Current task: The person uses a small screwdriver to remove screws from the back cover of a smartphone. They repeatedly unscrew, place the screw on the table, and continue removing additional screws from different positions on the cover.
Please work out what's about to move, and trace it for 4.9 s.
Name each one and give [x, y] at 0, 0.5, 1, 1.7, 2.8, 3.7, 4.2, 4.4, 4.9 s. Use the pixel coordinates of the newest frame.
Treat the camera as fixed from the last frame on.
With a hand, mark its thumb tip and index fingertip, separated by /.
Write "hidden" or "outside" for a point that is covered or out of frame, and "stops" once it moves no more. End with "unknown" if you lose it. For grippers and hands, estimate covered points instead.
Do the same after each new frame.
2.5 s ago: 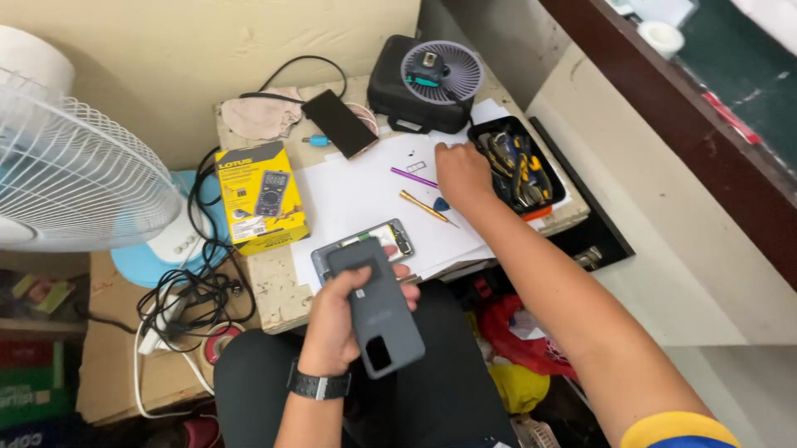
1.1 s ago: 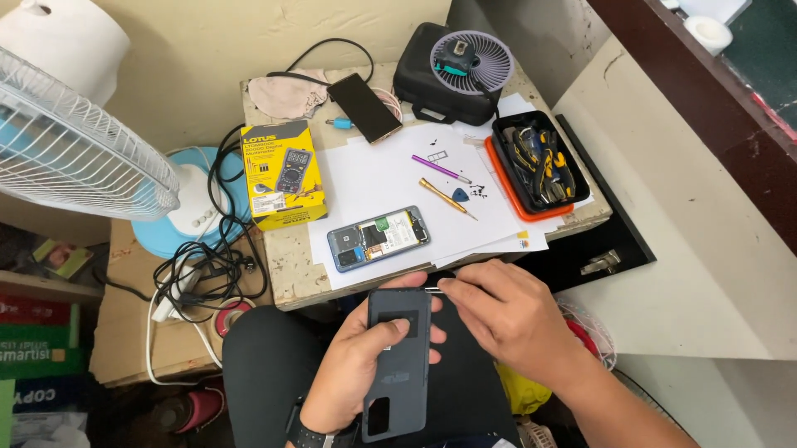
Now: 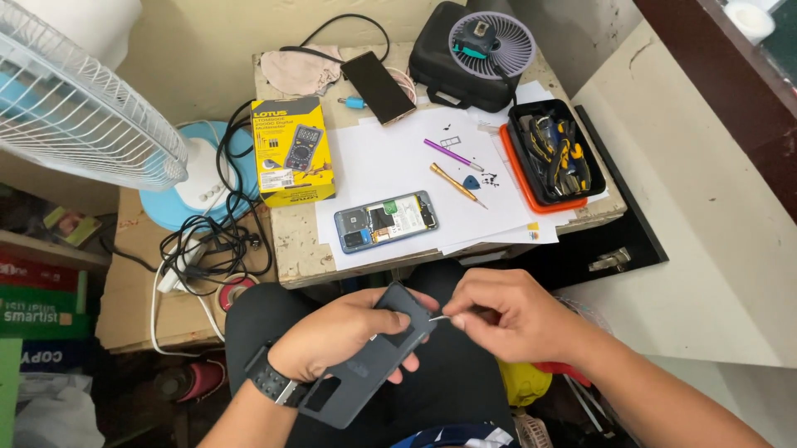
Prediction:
dark gray phone back cover: [366, 356] [359, 360] [362, 307] [352, 285] [354, 288] [357, 286] stops
small metal tweezers: [453, 316] [457, 322] [456, 301] [438, 302] [440, 309] [447, 307] [451, 304] [447, 298] [442, 297]
left hand: [405, 319]/[432, 309] [404, 316]/[432, 311] [336, 285]/[396, 279] [396, 306]/[423, 293] [403, 306]/[423, 327] stops
right hand: [457, 317]/[447, 319] [455, 325]/[444, 322] [464, 305]/[459, 296] [451, 302]/[443, 301] [445, 316]/[437, 304] [447, 315]/[444, 302] [448, 311]/[447, 298] [452, 299]/[448, 294] [451, 299]/[448, 296]

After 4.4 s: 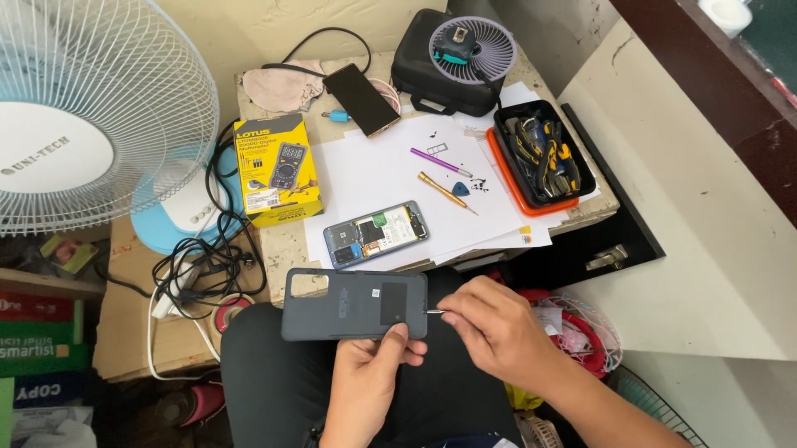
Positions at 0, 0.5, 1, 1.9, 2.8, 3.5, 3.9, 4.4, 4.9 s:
left hand: [404, 324]/[424, 350] [402, 325]/[420, 346] [404, 326]/[424, 350] [406, 329]/[422, 357] [406, 329]/[424, 358] [398, 317]/[405, 302] [396, 320]/[397, 296] [397, 322]/[399, 298] [395, 326]/[405, 304]

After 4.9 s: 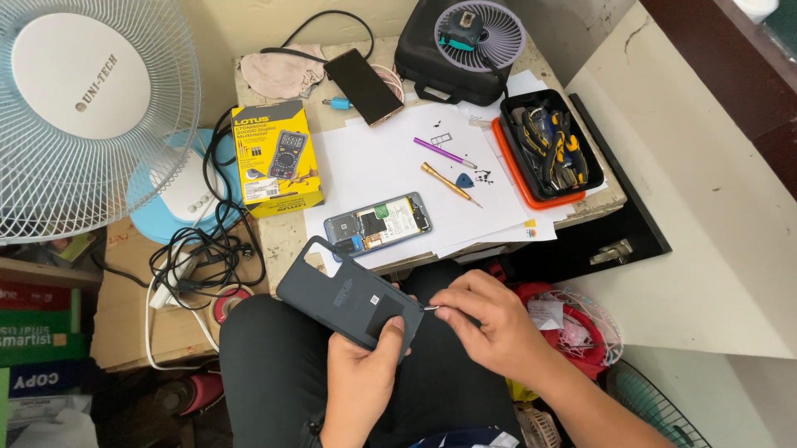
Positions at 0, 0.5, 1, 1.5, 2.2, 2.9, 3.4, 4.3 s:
dark gray phone back cover: [350, 296] [352, 293] [353, 293] [358, 295] [362, 296] [361, 299] [360, 305] [370, 307]
small metal tweezers: [436, 307] [433, 318] [432, 317] [432, 318] [430, 322] [440, 304] [461, 247] [487, 173]
left hand: [397, 319]/[408, 297] [392, 322]/[408, 306] [390, 323]/[407, 302] [391, 326]/[411, 307] [392, 330]/[415, 315] [392, 331]/[414, 315] [393, 334]/[407, 316] [401, 339]/[415, 318]
right hand: [441, 310]/[431, 304] [440, 318]/[432, 317] [436, 323]/[424, 307] [439, 320]/[427, 309] [437, 322]/[431, 319] [440, 309]/[426, 304] [500, 210]/[492, 213] [495, 180]/[496, 186]

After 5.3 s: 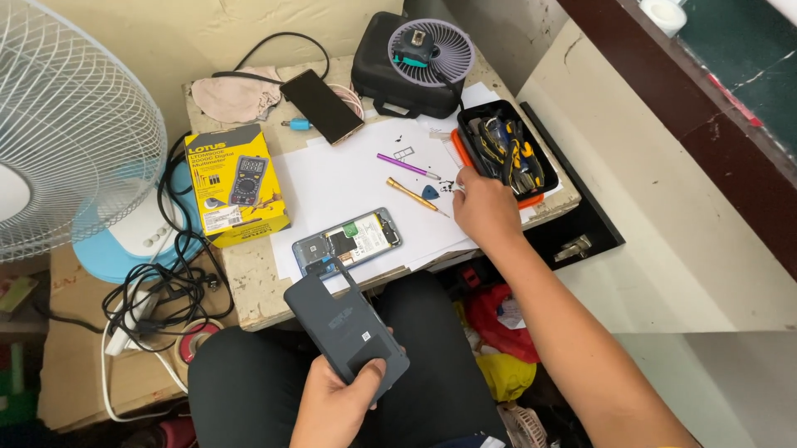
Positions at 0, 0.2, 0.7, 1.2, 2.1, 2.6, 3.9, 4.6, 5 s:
dark gray phone back cover: [346, 329] [346, 328] [334, 324] [329, 323] [340, 324] [340, 323] [347, 326] [342, 325] [338, 327]
small metal tweezers: [456, 187] [459, 192] [445, 253] [424, 341] [407, 348] [410, 352] [406, 353] [442, 331] [478, 247]
left hand: [380, 355]/[391, 332] [380, 356]/[392, 331] [372, 353]/[377, 312] [370, 351]/[375, 311] [377, 351]/[387, 314] [377, 352]/[386, 314] [380, 354]/[393, 319] [380, 351]/[385, 317] [377, 347]/[379, 326]
right hand: [461, 193]/[461, 186] [464, 192]/[470, 203] [487, 215]/[481, 197] [426, 348]/[416, 334] [417, 354]/[408, 346] [420, 355]/[412, 350] [415, 354]/[405, 350] [430, 333]/[423, 323] [466, 242]/[457, 246]

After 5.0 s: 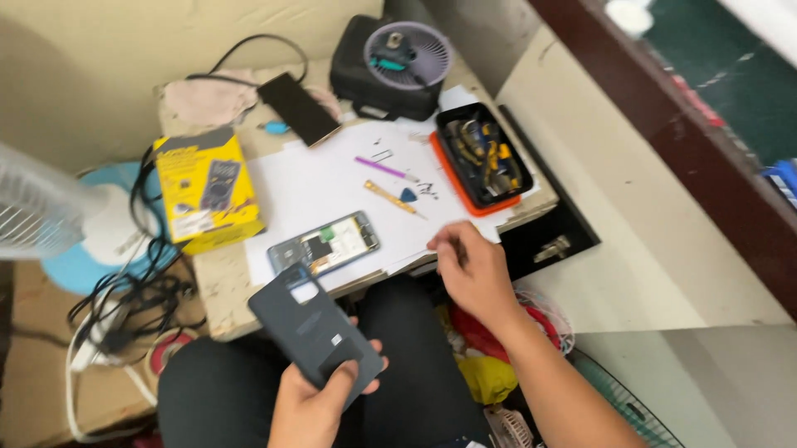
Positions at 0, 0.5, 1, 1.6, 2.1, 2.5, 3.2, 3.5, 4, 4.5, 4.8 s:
dark gray phone back cover: [315, 333] [309, 335] [308, 335] [311, 335] [312, 332] [318, 333] [340, 334] [344, 339] [344, 342] [360, 348] [349, 388]
small metal tweezers: [456, 249] hidden hidden hidden [423, 292] [395, 326] [395, 314] [399, 320] [407, 327] [414, 318] [397, 340]
left hand: [355, 353]/[358, 332] [349, 359]/[350, 326] [346, 364]/[349, 327] [345, 353]/[350, 322] [345, 354]/[350, 317] [357, 356]/[367, 326] [369, 366]/[375, 355] [369, 370]/[384, 344] [370, 375]/[384, 337] [384, 382]/[390, 361] [345, 359]/[356, 319]
right hand: [444, 245]/[436, 249] [441, 204]/[451, 185] [461, 201]/[452, 210] [438, 194]/[458, 209] [407, 302]/[397, 281] [371, 333]/[366, 309] [367, 314]/[365, 303] [375, 321]/[365, 318] [385, 339]/[368, 316] [386, 321]/[380, 312] [370, 350]/[361, 335]

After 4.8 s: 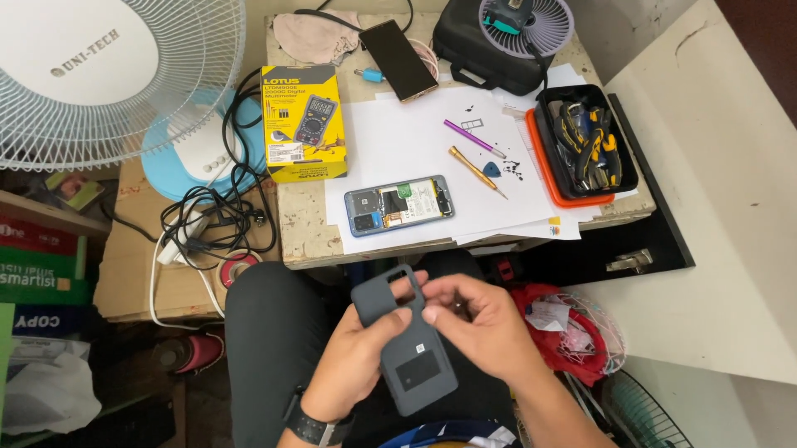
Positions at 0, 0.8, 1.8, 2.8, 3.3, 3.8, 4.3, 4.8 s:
dark gray phone back cover: [403, 340] [407, 340] [409, 342] [404, 343] [408, 335] [413, 339] [414, 336] [422, 343]
small metal tweezers: [458, 307] [436, 303] [432, 305] [514, 234] [547, 206] [520, 230] [487, 258] [448, 292]
left hand: [408, 312]/[421, 278] [412, 308]/[425, 276] [413, 310]/[427, 280] [409, 306]/[419, 285] [410, 307]/[420, 289] [417, 308]/[425, 290] [418, 307]/[423, 291] [426, 309]/[437, 285]
right hand: [429, 310]/[423, 293] [451, 306]/[443, 299] [448, 307]/[437, 301] [506, 253]/[497, 246] [537, 194]/[534, 188] [533, 182]/[531, 191] [518, 224]/[510, 214] [457, 306]/[450, 289]

